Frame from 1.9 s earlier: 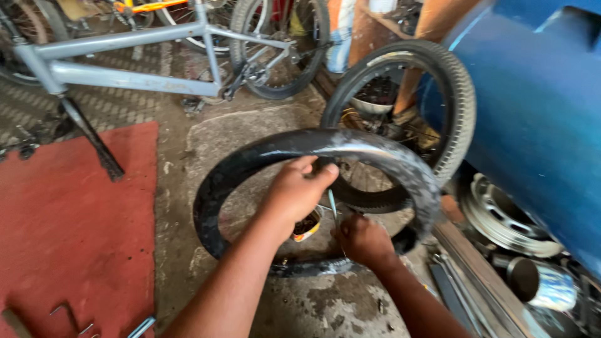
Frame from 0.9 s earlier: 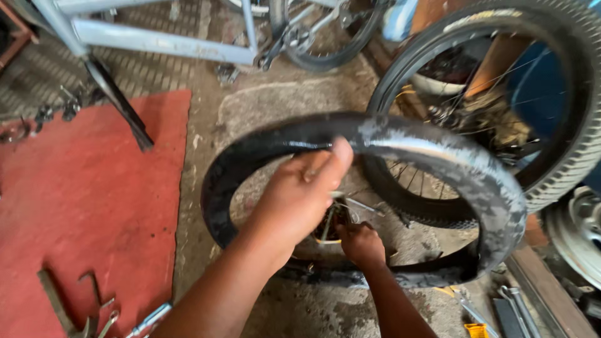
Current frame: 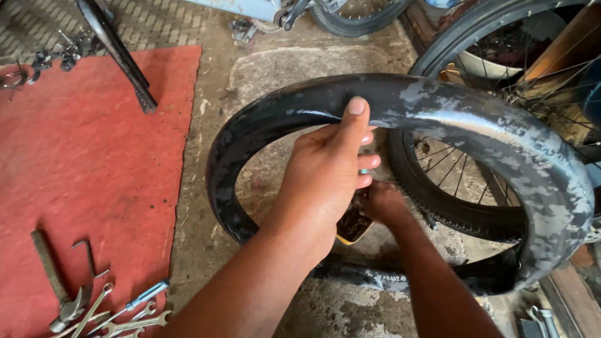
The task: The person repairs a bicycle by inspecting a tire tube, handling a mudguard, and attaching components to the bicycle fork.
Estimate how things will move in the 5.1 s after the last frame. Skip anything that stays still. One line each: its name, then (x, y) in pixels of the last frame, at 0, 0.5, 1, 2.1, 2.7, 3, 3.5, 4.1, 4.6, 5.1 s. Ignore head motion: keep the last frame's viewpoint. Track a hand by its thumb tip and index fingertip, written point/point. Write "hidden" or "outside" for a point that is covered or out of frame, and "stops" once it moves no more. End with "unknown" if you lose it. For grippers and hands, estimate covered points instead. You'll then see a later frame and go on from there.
black inner tube: (399, 100) (399, 113) (405, 114) (396, 83) (315, 13) (300, 88) (352, 141) (302, 139) stops
yellow-handled scissors: (473, 311) (473, 311) (473, 311) (473, 311) (473, 311) (473, 311) (473, 311) (448, 294) (465, 254) hidden
left hand: (358, 104)/(375, 135) (365, 118)/(379, 150) (377, 125)/(387, 156) (396, 98)/(409, 151) outside/(341, 63) (305, 103)/(318, 133) (406, 183)/(380, 176) (417, 183)/(386, 151) (417, 167)/(387, 148) unknown
right hand: (354, 199)/(363, 190) (343, 217)/(349, 199) (360, 200)/(361, 183) (365, 235)/(359, 205) outside/(559, 328) outside outside/(589, 246) (447, 312)/(452, 278) (453, 240)/(454, 237) unknown

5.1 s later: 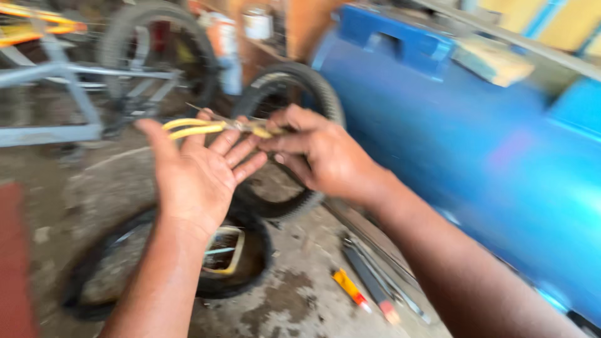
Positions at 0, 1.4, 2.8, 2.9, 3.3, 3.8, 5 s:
yellow-handled scissors: (221, 127) hidden (352, 218) (353, 232) (347, 193) stops
left hand: (137, 123)/(221, 110) (352, 138)/(356, 140) (242, 167)/(243, 171) (240, 165)/(242, 170) (249, 130)/(246, 124) unknown
right hand: (276, 162)/(257, 144) (285, 160)/(292, 144) (355, 223)/(358, 221) (354, 233)/(354, 228) (349, 186)/(344, 192) unknown

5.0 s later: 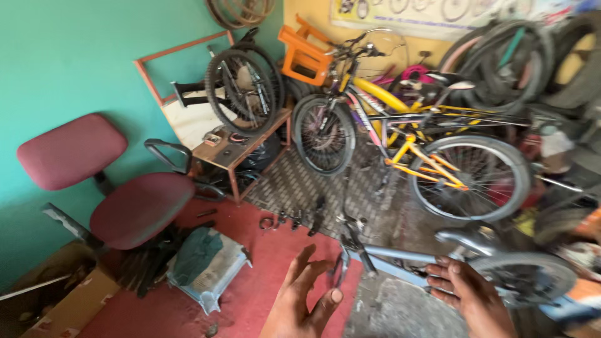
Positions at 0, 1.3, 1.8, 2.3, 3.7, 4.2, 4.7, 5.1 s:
left hand: (338, 290)/(330, 262) (359, 138)/(375, 141) (374, 202)/(388, 189) (351, 227)/(362, 220) (318, 230)/(328, 226) (322, 196)/(331, 194) (309, 214)/(311, 213) (314, 226)/(315, 224)
right hand: (457, 266)/(441, 262) (382, 165)/(394, 169) (386, 158)/(401, 172) unknown

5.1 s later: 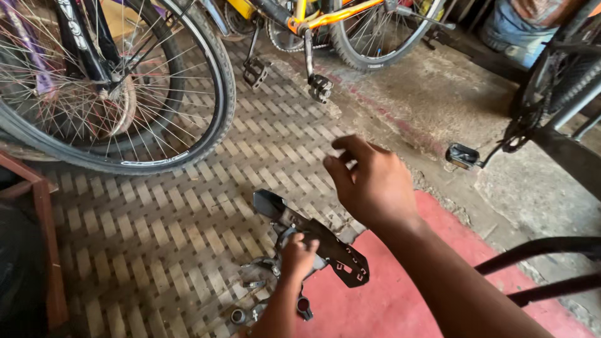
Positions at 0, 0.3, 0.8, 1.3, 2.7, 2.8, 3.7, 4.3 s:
black mudguard: (315, 235) (306, 232) (306, 217) (325, 227) outside outside (587, 315) (577, 290)
metal brake caliper: (282, 235) (280, 254) (279, 243) (300, 198) outside outside (551, 283) outside
left hand: (316, 239)/(300, 232) (328, 231)/(291, 233) (308, 221)/(300, 225) (330, 211)/(330, 202) outside outside (578, 298)/(568, 294) outside
right hand: (327, 158)/(335, 144) (335, 172)/(344, 155) (344, 179)/(355, 161) (351, 192)/(369, 154) outside outside outside outside

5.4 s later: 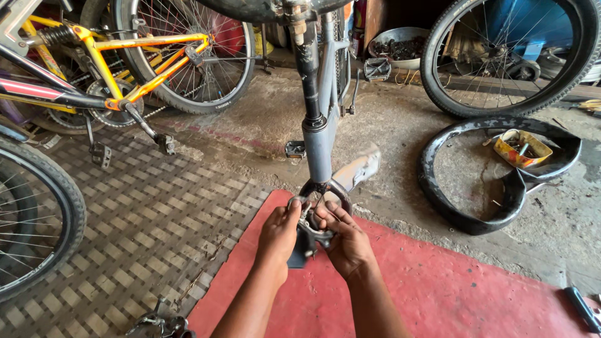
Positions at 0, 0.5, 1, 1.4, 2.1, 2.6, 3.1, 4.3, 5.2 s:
black mudguard: (329, 202) (323, 231) (332, 245) stops
metal brake caliper: (312, 225) (309, 237) (187, 216) (110, 300) (210, 283) stops
metal brake caliper with long bolt: (158, 321) (158, 321) (158, 321) (158, 321) (153, 333) (134, 268) (208, 180) (316, 182) (313, 180)
left hand: (296, 202)/(300, 219) (296, 209)/(308, 214) (143, 169)/(159, 191) (76, 288)/(95, 293) (176, 304)/(170, 301) (123, 256)/(129, 257) (166, 155)/(185, 153) (267, 157)/(275, 176) (256, 150)/(271, 171)
right hand: (329, 217)/(327, 203) (324, 218)/(324, 215) (212, 168)/(223, 161) (10, 235)/(40, 230) (98, 245)/(117, 235) (92, 222)/(109, 209) (237, 151)/(231, 172) (340, 169)/(337, 169) (335, 168)/(334, 168)

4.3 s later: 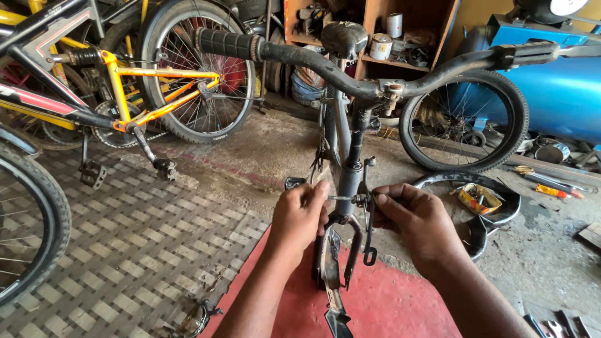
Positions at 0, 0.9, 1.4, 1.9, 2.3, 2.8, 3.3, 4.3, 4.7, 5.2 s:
black mudguard: (332, 277) (332, 277) (332, 277) (332, 277) (332, 277) (332, 277) (335, 290) (333, 267) (340, 263) (341, 268)
metal brake caliper with long bolt: (366, 205) (366, 203) (367, 202) (367, 202) (366, 202) (368, 204) (401, 190) (408, 190) (409, 193) (414, 194)
left hand: (328, 185)/(329, 200) (324, 179)/(329, 196) (328, 184)/(329, 200) (323, 178)/(325, 206) (352, 194)/(346, 208) (341, 197)/(340, 202) (333, 259)/(328, 269) (315, 283)/(332, 290) (330, 269)/(344, 270) (347, 278)/(343, 271)
right hand: (382, 197)/(376, 197) (380, 196)/(375, 196) (381, 196)/(376, 197) (381, 196)/(377, 197) (378, 200)/(374, 199) (381, 201)/(377, 201) (416, 191)/(417, 189) (419, 198)/(431, 189) (419, 198)/(426, 193) (424, 202)/(439, 183)

